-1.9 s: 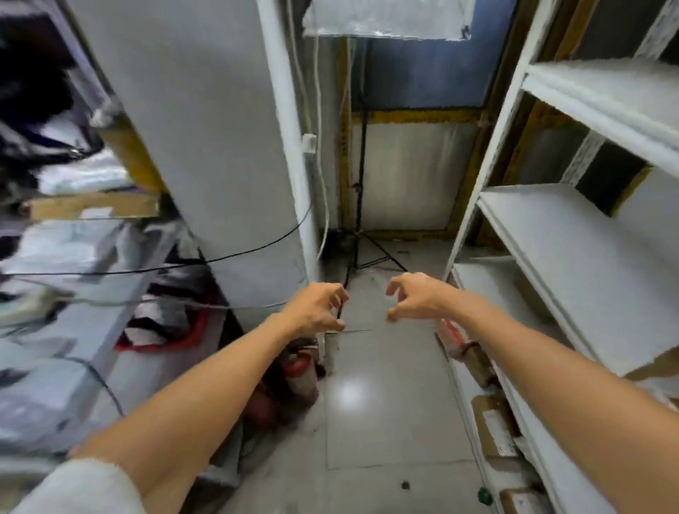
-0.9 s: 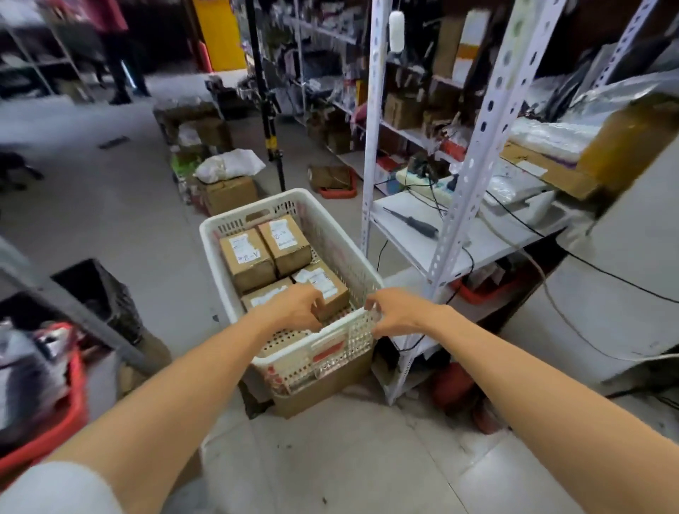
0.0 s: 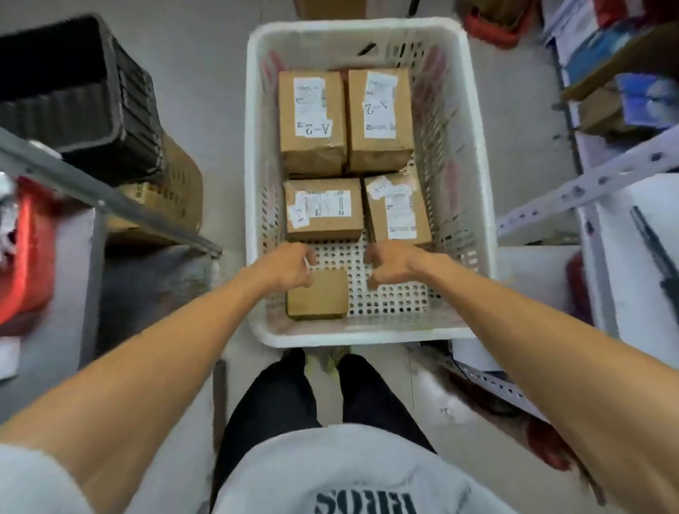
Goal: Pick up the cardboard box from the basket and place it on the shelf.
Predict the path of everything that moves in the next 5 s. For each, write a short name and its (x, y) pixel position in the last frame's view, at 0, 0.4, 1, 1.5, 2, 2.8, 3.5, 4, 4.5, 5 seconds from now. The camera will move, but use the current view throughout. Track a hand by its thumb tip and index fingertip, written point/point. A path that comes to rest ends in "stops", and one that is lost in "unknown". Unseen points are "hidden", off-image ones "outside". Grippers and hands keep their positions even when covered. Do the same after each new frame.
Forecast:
small cardboard box labeled A-2 and 0461: (317, 294) (314, 290) (328, 266) (324, 272) (323, 269) (379, 235) (358, 114) (339, 144) outside hidden
left hand: (311, 280)/(314, 262) (311, 264)/(315, 248) (309, 239)/(324, 228) (303, 243)/(313, 229) (332, 268)/(332, 238) (375, 245)/(366, 192) (350, 138)/(341, 6) (321, 181)/outside outside/(576, 425) unknown
right hand: (367, 285)/(366, 258) (335, 306)/(325, 276) (333, 273)/(337, 262) (318, 254)/(315, 237) (335, 289)/(332, 250) (372, 197)/(374, 185) (396, 117)/(402, 71) (423, 58)/(458, 38) outside/(633, 513) outside

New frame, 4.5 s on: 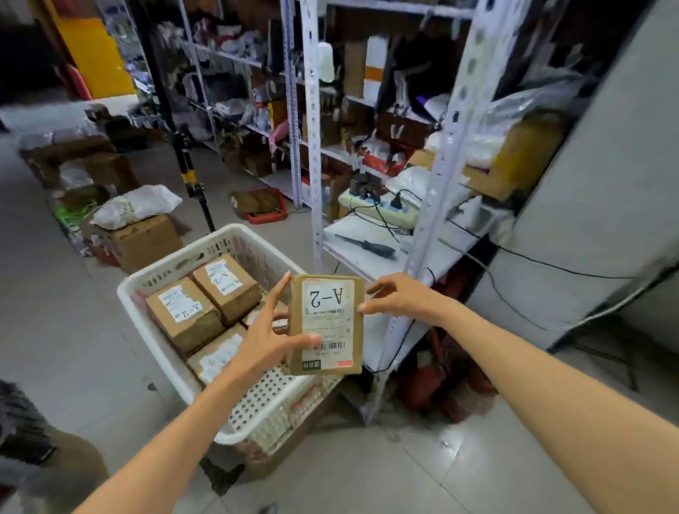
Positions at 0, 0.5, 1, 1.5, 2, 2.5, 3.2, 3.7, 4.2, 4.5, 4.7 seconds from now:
small cardboard box labeled A-2 and 0461: (326, 324) (644, 374) outside outside outside outside outside outside outside outside hidden
left hand: (322, 339)/(293, 272) (648, 398)/(614, 301) outside outside outside outside outside outside outside (666, 368)/(655, 353) (547, 330)/(538, 318)
right hand: (355, 307)/(364, 296) outside outside outside outside outside outside outside outside outside (611, 354)/(598, 332)

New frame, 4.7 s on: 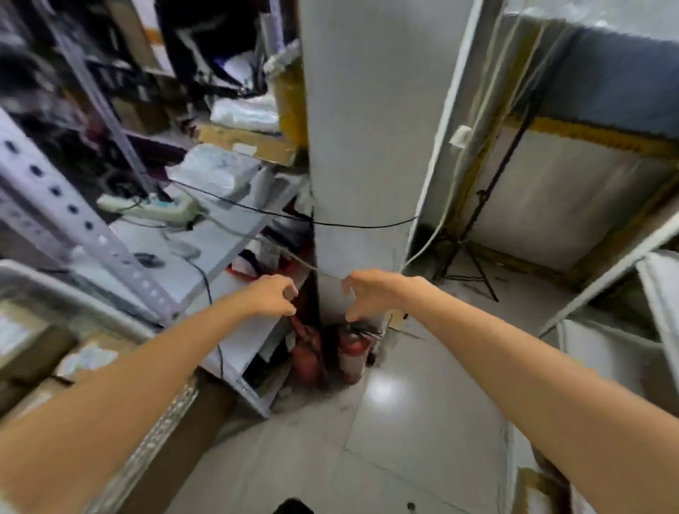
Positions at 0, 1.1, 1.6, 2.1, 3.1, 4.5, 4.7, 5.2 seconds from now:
cardboard box labeled A-1: (90, 358) (90, 358) (90, 358) (80, 368) (124, 392) outside outside (293, 361)
left hand: (296, 308)/(297, 295) outside outside (51, 415)/(55, 415) (105, 415)/(81, 409) outside outside (259, 403)/(250, 307)
right hand: (348, 316)/(348, 294) outside (31, 366)/(27, 359) (73, 375)/(76, 360) (115, 404)/(130, 372) outside outside/(24, 374) (291, 408)/(340, 325)

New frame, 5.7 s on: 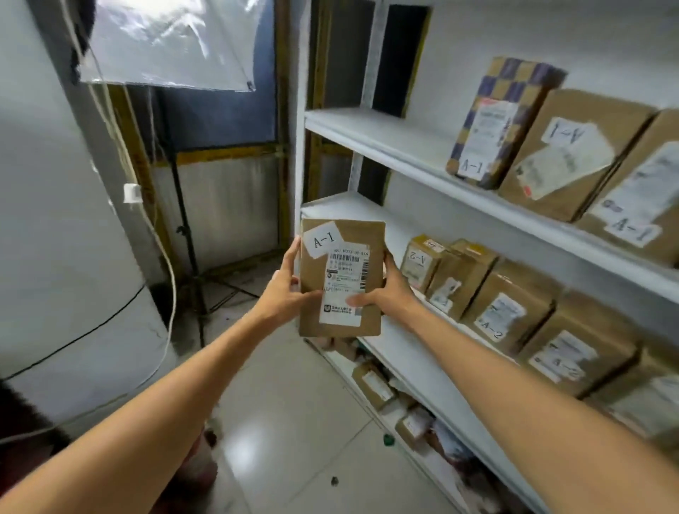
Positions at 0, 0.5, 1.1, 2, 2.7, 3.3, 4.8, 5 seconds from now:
cardboard box labeled A-1: (342, 278) (390, 177) (410, 108) (436, 115) (438, 111) (436, 117) hidden hidden
left hand: (329, 292)/(300, 234) (373, 183)/(362, 134) (393, 116)/(391, 99) (418, 129)/(417, 108) (405, 136)/(407, 115) (268, 164)/(267, 154) unknown
right hand: (348, 304)/(374, 249) (388, 196)/(428, 155) (410, 122)/(444, 94) (416, 138)/(434, 94) (402, 128)/(406, 112) (280, 154)/(278, 145) outside unknown

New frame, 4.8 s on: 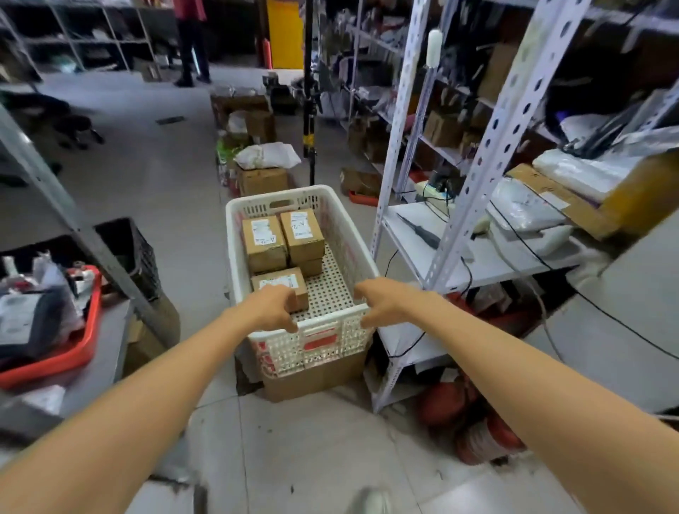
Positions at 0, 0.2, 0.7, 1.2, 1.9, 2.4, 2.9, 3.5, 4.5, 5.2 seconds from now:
taped cardboard box labeled A-2: (280, 287) (280, 287) (280, 287) (280, 287) (285, 298) (291, 307) (298, 286) (295, 160) (369, 235) outside
left hand: (300, 328)/(294, 305) (281, 310)/(279, 292) (287, 239)/(283, 230) (283, 284)/(276, 280) (285, 299)/(265, 312) (294, 310)/(274, 308) (296, 290)/(276, 277) (289, 172)/(270, 140) (367, 253)/(332, 173) outside
right hand: (364, 319)/(361, 299) (337, 302)/(334, 284) (328, 237)/(330, 233) (315, 279)/(315, 274) (292, 278)/(308, 286) (290, 310)/(307, 297) (298, 294)/(310, 282) (291, 173)/(315, 150) (364, 257)/(414, 201) outside

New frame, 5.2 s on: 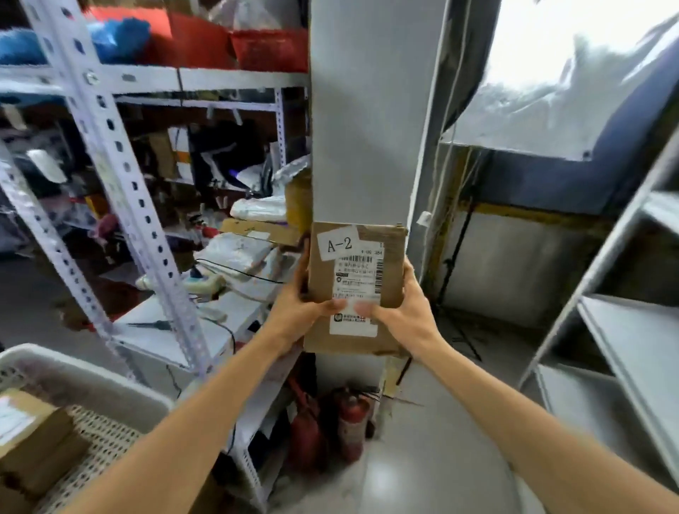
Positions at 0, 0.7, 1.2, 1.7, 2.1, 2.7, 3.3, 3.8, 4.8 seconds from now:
taped cardboard box labeled A-2: (355, 288) (590, 331) outside (678, 344) outside outside outside outside hidden
left hand: (345, 306)/(317, 252) (577, 350)/(586, 279) (652, 354)/(674, 305) (659, 355)/(670, 340) (674, 356)/outside outside (641, 348)/(664, 341) (495, 315)/(493, 305) (29, 473)/outside
right hand: (352, 309)/(392, 250) (589, 359)/outside (672, 365)/outside (668, 374)/outside outside outside outside (518, 316)/(518, 307) (58, 447)/(52, 429)

